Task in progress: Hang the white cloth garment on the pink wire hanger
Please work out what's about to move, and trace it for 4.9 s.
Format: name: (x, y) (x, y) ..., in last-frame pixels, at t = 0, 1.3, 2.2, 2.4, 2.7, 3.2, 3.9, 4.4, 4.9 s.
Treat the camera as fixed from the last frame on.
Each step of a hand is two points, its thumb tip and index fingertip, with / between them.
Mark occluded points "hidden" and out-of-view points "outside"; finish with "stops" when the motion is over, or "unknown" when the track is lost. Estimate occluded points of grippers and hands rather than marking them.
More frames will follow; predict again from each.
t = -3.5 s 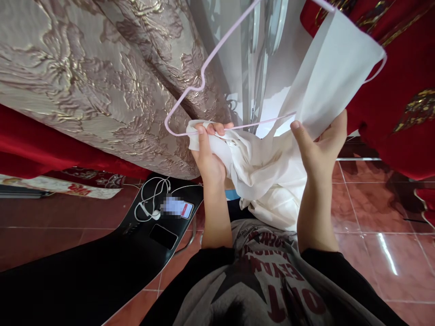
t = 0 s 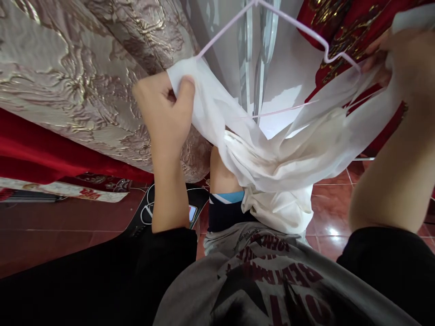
white cloth garment: (275, 163) (267, 166) (258, 173) (257, 173) (260, 171) (273, 166) (274, 166) (269, 165) (275, 162)
pink wire hanger: (272, 113) (270, 113) (263, 128) (261, 127) (261, 128) (260, 124) (264, 124) (261, 126) (267, 125)
left hand: (187, 84)/(176, 105) (199, 79)/(200, 102) (224, 120)/(219, 120) (176, 103)/(180, 97) (168, 132)/(162, 122) (203, 126)/(212, 133) (204, 128)/(215, 135) (203, 129)/(214, 135) (206, 127)/(216, 134)
right hand: (386, 52)/(360, 58) (291, 79)/(276, 84) (250, 132)/(249, 133) (249, 133)/(248, 133) (251, 133)/(247, 132) (330, 121)/(364, 91) (304, 121)/(302, 138) (301, 114)/(301, 128) unknown

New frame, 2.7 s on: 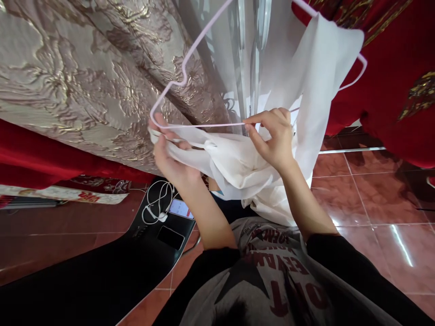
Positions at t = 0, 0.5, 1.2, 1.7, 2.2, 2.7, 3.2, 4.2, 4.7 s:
white cloth garment: (258, 165) (272, 159) (273, 159) (268, 158) (274, 154) (269, 162) (270, 164) (250, 162) (245, 158)
pink wire hanger: (258, 120) (256, 116) (261, 115) (258, 117) (264, 115) (267, 118) (273, 115) (261, 122) (269, 119)
left hand: (161, 129)/(153, 118) (196, 120)/(207, 128) (198, 122)/(210, 129) (197, 123)/(208, 129) (200, 121)/(211, 129) (199, 122)/(208, 130) (204, 119)/(214, 132) (128, 116)/(137, 131) (128, 82)/(143, 110)
right hand: (248, 126)/(243, 125) (330, 107)/(367, 72) (303, 110)/(301, 128) (300, 102)/(300, 118) unknown

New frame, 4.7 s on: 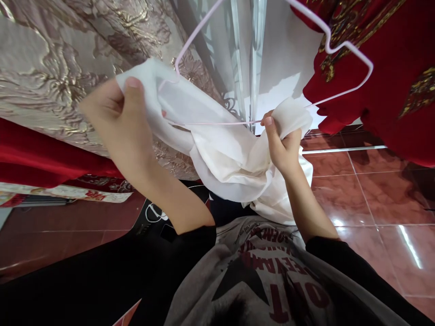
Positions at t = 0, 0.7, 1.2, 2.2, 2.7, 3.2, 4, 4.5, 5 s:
white cloth garment: (241, 158) (242, 160) (248, 161) (263, 160) (268, 159) (262, 155) (257, 163) (256, 161) (254, 166)
pink wire hanger: (265, 120) (258, 123) (272, 117) (278, 113) (283, 111) (275, 104) (273, 114) (271, 116) (257, 120)
left hand: (127, 86)/(142, 113) (130, 95)/(129, 90) (181, 72)/(167, 103) (182, 73)/(168, 109) (187, 83)/(167, 107) (189, 76)/(193, 104) (226, 132)/(212, 114) (156, 100)/(171, 88) (185, 134)/(188, 125)
right hand: (270, 119)/(262, 129) (268, 121)/(262, 129) (283, 118)/(266, 126) outside/(404, 73) unknown

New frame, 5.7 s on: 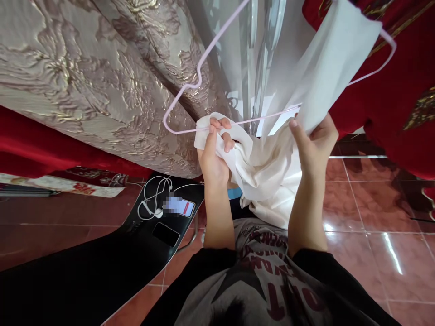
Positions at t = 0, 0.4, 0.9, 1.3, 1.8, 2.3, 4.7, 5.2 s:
pink wire hanger: (275, 114) (274, 114) (274, 117) (282, 117) (282, 116) (288, 118) (287, 110) (289, 107)
left hand: (216, 120)/(218, 129) (210, 119)/(218, 129) (211, 121)/(216, 129) (212, 120)/(215, 130) (211, 120)/(216, 130) (209, 117)/(213, 128) (185, 72)/(190, 95) (187, 67)/(182, 97)
right hand: (298, 118)/(305, 114) (312, 104)/(311, 128) (309, 90)/(304, 92) unknown

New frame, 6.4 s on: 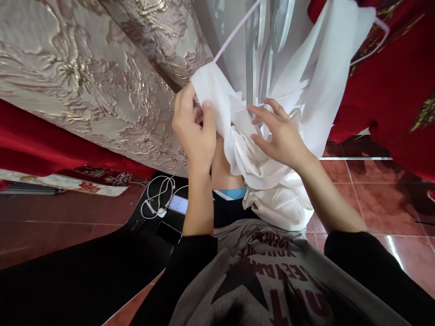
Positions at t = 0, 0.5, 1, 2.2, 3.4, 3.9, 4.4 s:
white cloth garment: (268, 168) (268, 173) (258, 163) (275, 160) (286, 158) (285, 165) (283, 168)
pink wire hanger: (282, 97) (298, 112) (294, 114) (295, 116) (297, 116) (305, 114) (308, 109)
left hand: (212, 97)/(203, 84) (250, 123)/(230, 107) (148, 106)/(145, 93) (177, 128)/(198, 135) (180, 128)/(204, 136) (177, 121)/(202, 135) (183, 123)/(207, 136)
right hand: (250, 135)/(247, 114) (262, 127)/(253, 121) (257, 129)/(250, 124) (315, 117)/(312, 119) unknown

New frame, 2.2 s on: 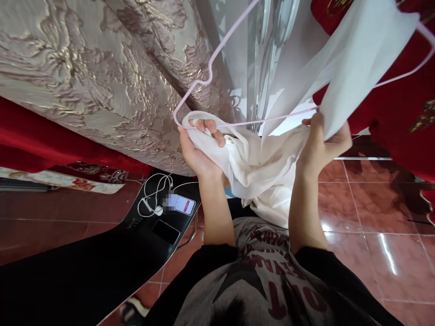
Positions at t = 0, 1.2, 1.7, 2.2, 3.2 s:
white cloth garment: (275, 158) (286, 156) (285, 163) (284, 166) (252, 158)
pink wire hanger: (296, 113) (298, 113) (306, 112) (309, 107) (300, 112)
left hand: (174, 125)/(197, 132) (178, 124)/(203, 133) (175, 117)/(201, 132) (181, 119)/(206, 133) (179, 99)/(187, 108)

